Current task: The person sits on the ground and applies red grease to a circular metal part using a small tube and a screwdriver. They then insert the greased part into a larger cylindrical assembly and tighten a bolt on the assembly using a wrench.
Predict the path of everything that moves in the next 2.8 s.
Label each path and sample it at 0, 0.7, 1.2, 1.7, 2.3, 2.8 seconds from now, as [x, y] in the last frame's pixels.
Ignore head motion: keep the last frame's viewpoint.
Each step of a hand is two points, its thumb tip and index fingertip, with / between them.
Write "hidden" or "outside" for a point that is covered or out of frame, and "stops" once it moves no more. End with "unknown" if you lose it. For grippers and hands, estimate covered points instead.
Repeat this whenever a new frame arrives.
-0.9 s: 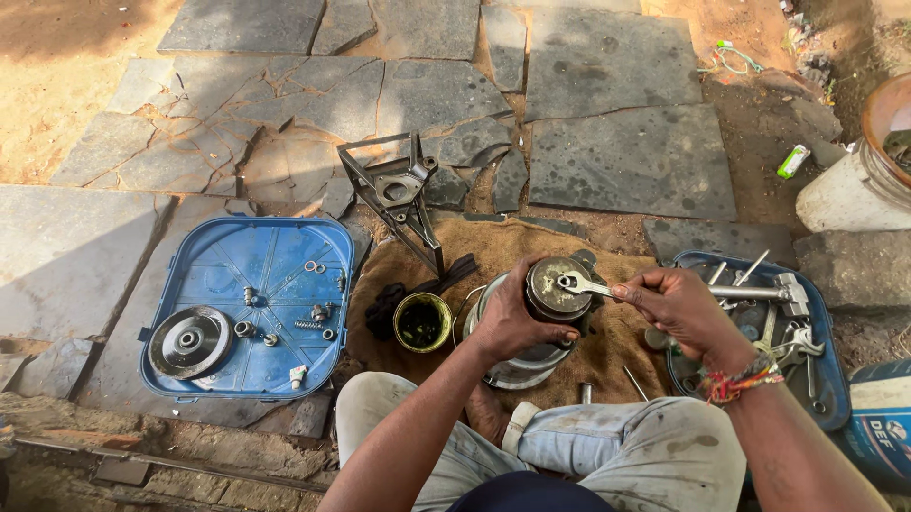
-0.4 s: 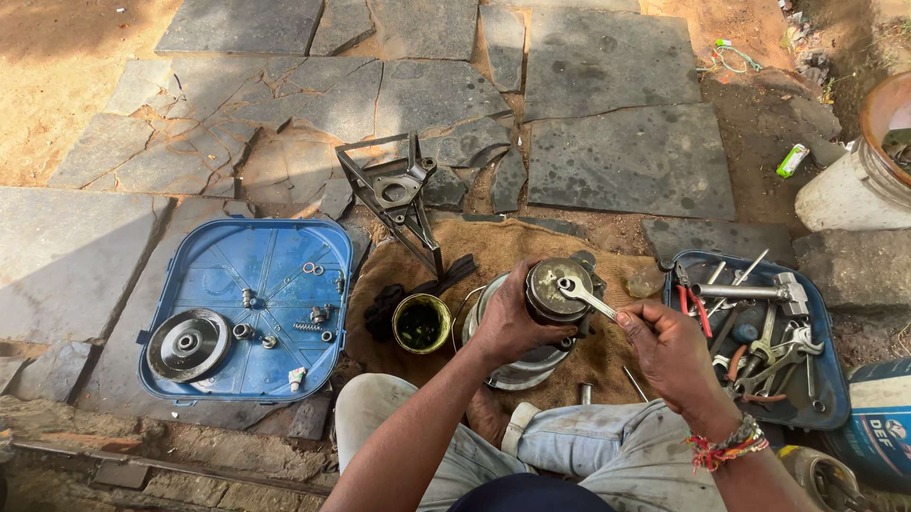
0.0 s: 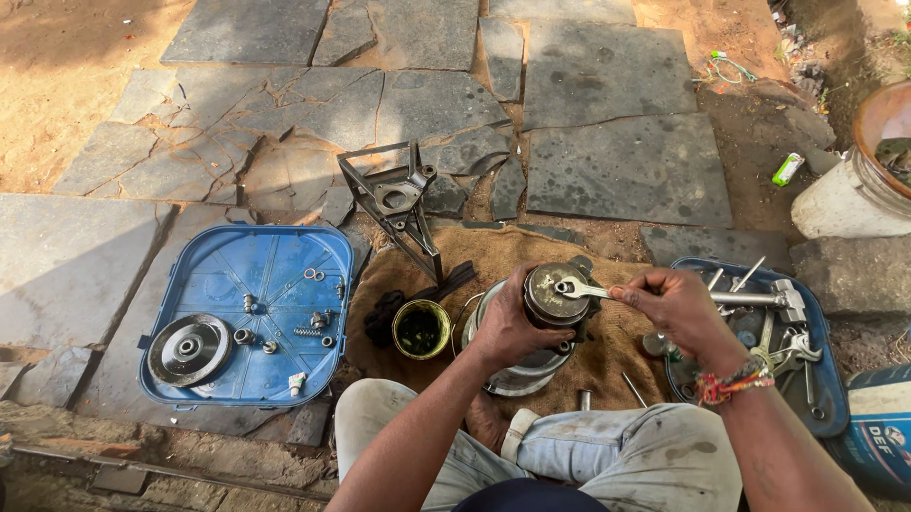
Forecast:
silver open-ended wrench: [599, 292] [609, 299] [613, 289] [611, 288] [594, 320] [613, 287]
right hand: [618, 294]/[620, 300] [644, 307]/[633, 303] [651, 298]/[639, 294] [652, 285]/[637, 286] [626, 350]/[614, 335] [643, 275]/[639, 278]

